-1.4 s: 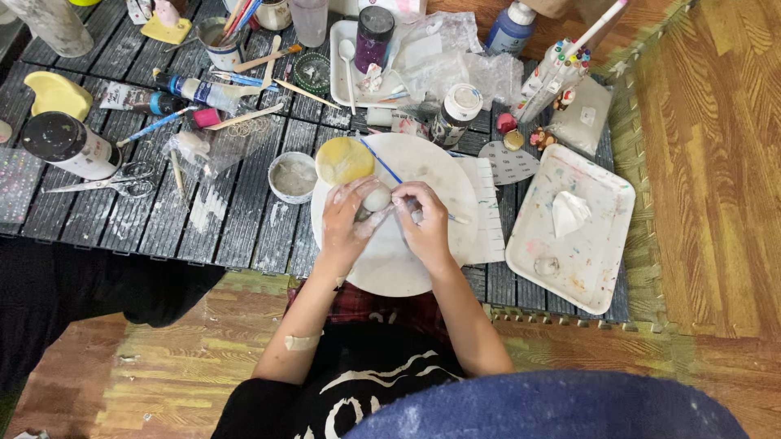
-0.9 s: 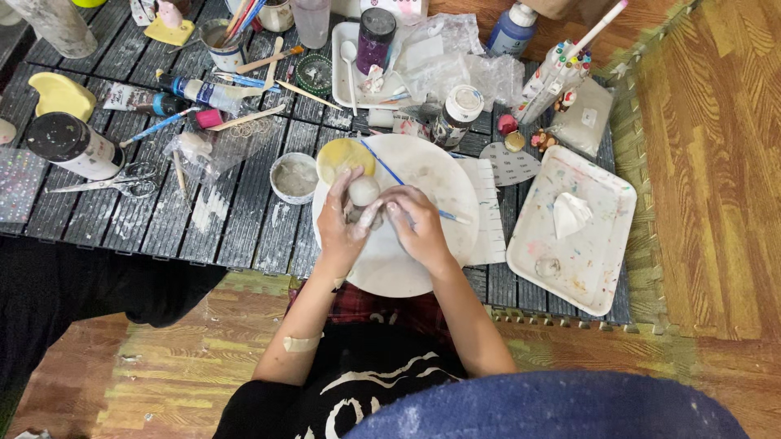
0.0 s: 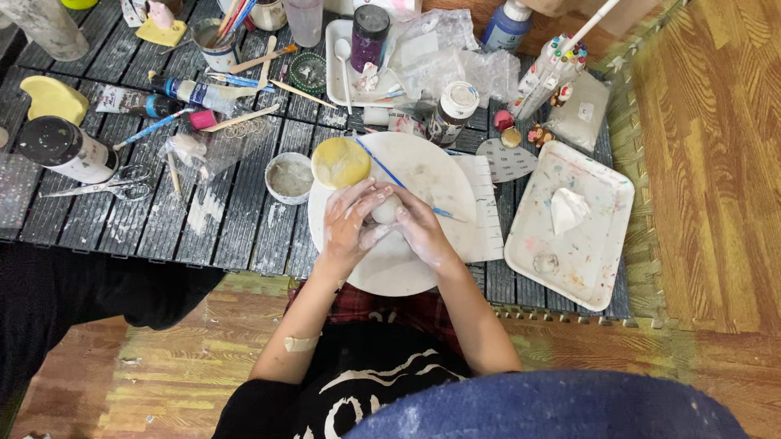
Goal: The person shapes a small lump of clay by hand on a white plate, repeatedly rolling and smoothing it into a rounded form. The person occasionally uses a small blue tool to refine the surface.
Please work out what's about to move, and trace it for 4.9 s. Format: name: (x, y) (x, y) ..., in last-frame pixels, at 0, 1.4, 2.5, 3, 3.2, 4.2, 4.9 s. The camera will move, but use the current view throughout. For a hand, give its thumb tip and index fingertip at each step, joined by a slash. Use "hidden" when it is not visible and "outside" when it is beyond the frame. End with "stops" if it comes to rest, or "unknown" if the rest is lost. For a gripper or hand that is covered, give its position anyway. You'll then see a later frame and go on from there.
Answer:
left hand: (395, 225)/(383, 193) (393, 219)/(377, 184) (396, 225)/(395, 196) (395, 228)/(394, 197) (394, 226)/(386, 194) (396, 227)/(390, 197) (342, 179)/(394, 156)
right hand: (399, 206)/(381, 187) (386, 216)/(395, 188) (394, 217)/(391, 187) (380, 224)/(390, 179) (376, 231)/(391, 185) (393, 218)/(399, 184) (372, 242)/(385, 211)

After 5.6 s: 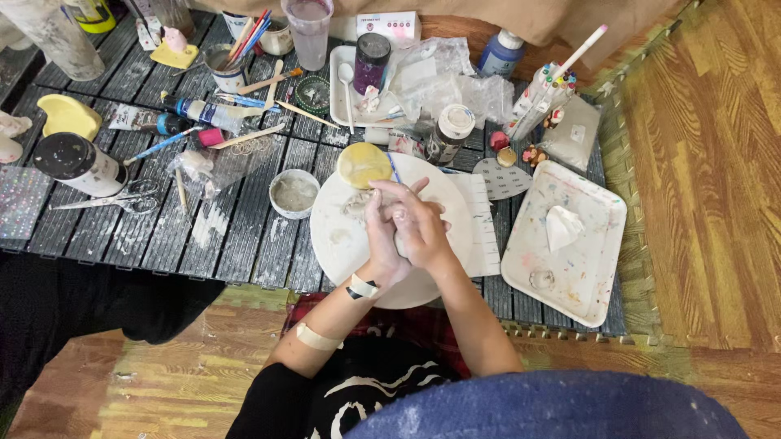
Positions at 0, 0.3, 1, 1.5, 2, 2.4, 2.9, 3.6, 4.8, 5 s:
gray clay ball: (394, 222) (395, 221) (386, 226) (390, 227) (409, 235) (414, 225) (398, 218) (397, 220) (320, 202) (326, 207)
left hand: (373, 187)/(430, 176) (378, 187)/(428, 185) (363, 190)/(421, 180) (341, 187)/(402, 167) (428, 242)/(426, 200) (414, 239)/(417, 210) (401, 236)/(394, 203) (398, 236)/(396, 203) (309, 199)/(315, 181) (308, 206)/(323, 188)
right hand: (394, 213)/(379, 187) (401, 210)/(392, 180) (373, 224)/(364, 185) (376, 248)/(385, 207) (432, 206)/(424, 192) (436, 204)/(412, 177) (412, 210)/(400, 190) (405, 221)/(398, 195) (371, 239)/(372, 198) (357, 238)/(351, 196)

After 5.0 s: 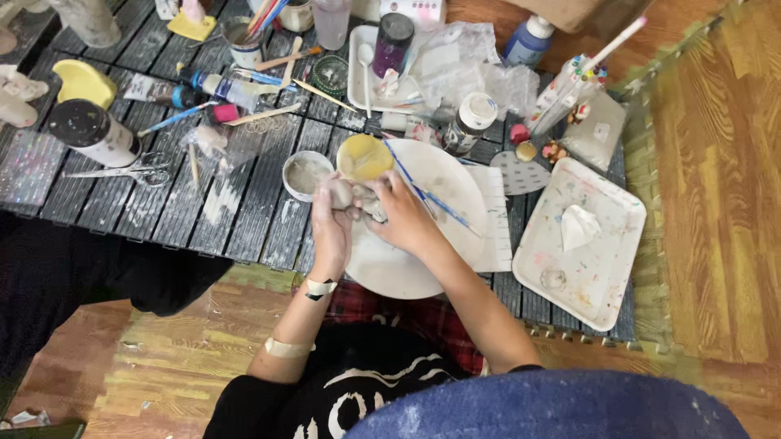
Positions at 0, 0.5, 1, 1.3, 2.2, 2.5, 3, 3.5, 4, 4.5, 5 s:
gray clay ball: (339, 194) (350, 190) (393, 204) (407, 206) (399, 214) (400, 217) (407, 216) stops
left hand: (322, 192)/(337, 175) (341, 190)/(349, 168) (409, 219)/(393, 185) (420, 227)/(411, 194) (412, 227)/(396, 201) (410, 230)/(396, 204) (416, 234)/(409, 204) (414, 234)/(401, 205) stops
right hand: (369, 227)/(365, 184) (371, 227)/(376, 181) (403, 203)/(400, 178) (426, 194)/(403, 180) (406, 208)/(393, 189) (416, 202)/(392, 189) (423, 200)/(409, 178) (413, 202)/(400, 194) (411, 210)/(398, 187) (413, 209)/(398, 188) (407, 213)/(400, 189)

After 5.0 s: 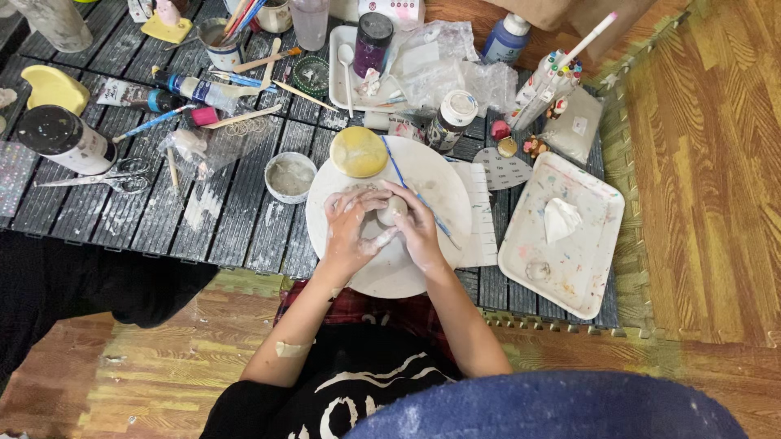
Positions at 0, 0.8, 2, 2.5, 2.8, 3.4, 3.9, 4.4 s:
gray clay ball: (392, 211) (394, 215) (389, 203) (394, 209) (368, 201) (342, 196) (371, 213) (390, 215)
left hand: (400, 229)/(383, 206) (404, 232)/(388, 207) (398, 229)/(383, 191) (398, 229)/(391, 197) (380, 215)/(357, 184) (359, 207)/(334, 175) (389, 227)/(368, 194) (405, 240)/(388, 196)
right hand: (392, 211)/(385, 186) (409, 197)/(385, 191) (406, 198)/(393, 183) (407, 197)/(394, 187) (400, 199)/(392, 183) (365, 231)/(366, 196) (400, 208)/(389, 186) (405, 202)/(383, 197)

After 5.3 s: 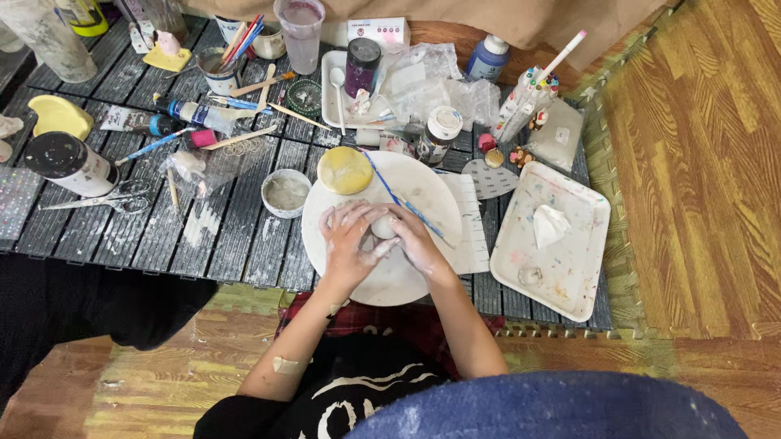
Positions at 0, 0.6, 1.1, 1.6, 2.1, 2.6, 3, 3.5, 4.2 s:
gray clay ball: (384, 226) (389, 223) (394, 217) (396, 216) (398, 218) (398, 218) (397, 223) (387, 221) (385, 224)
right hand: (392, 217)/(376, 208) (397, 214)/(380, 206) (390, 219)/(388, 206) (396, 217)/(387, 201) (394, 217)/(386, 201) (417, 201)/(390, 190) (410, 202)/(393, 183) (388, 222)/(383, 197) (395, 226)/(378, 204)

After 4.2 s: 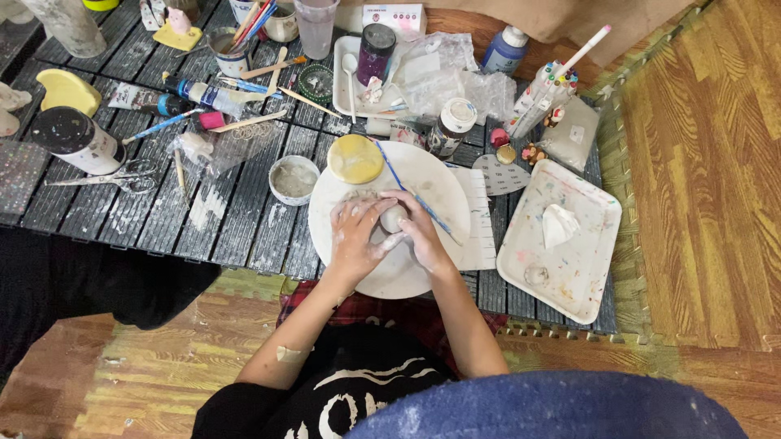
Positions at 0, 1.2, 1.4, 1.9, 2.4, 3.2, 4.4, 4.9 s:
gray clay ball: (393, 218) (391, 214) (393, 218) (390, 217) (390, 218) (396, 223) (389, 222) (375, 212)
left hand: (407, 236)/(392, 201) (403, 236)/(384, 199) (399, 234)/(394, 198) (399, 232)/(390, 200) (401, 233)/(390, 201) (396, 243)/(400, 207) (400, 239)/(390, 206) (388, 228)/(370, 199)
right hand: (403, 221)/(387, 197) (401, 210)/(393, 201) (403, 211)/(391, 202) (400, 218)/(387, 202) (407, 208)/(389, 199) (396, 223)/(389, 211) (405, 212)/(385, 200) (383, 229)/(388, 196)

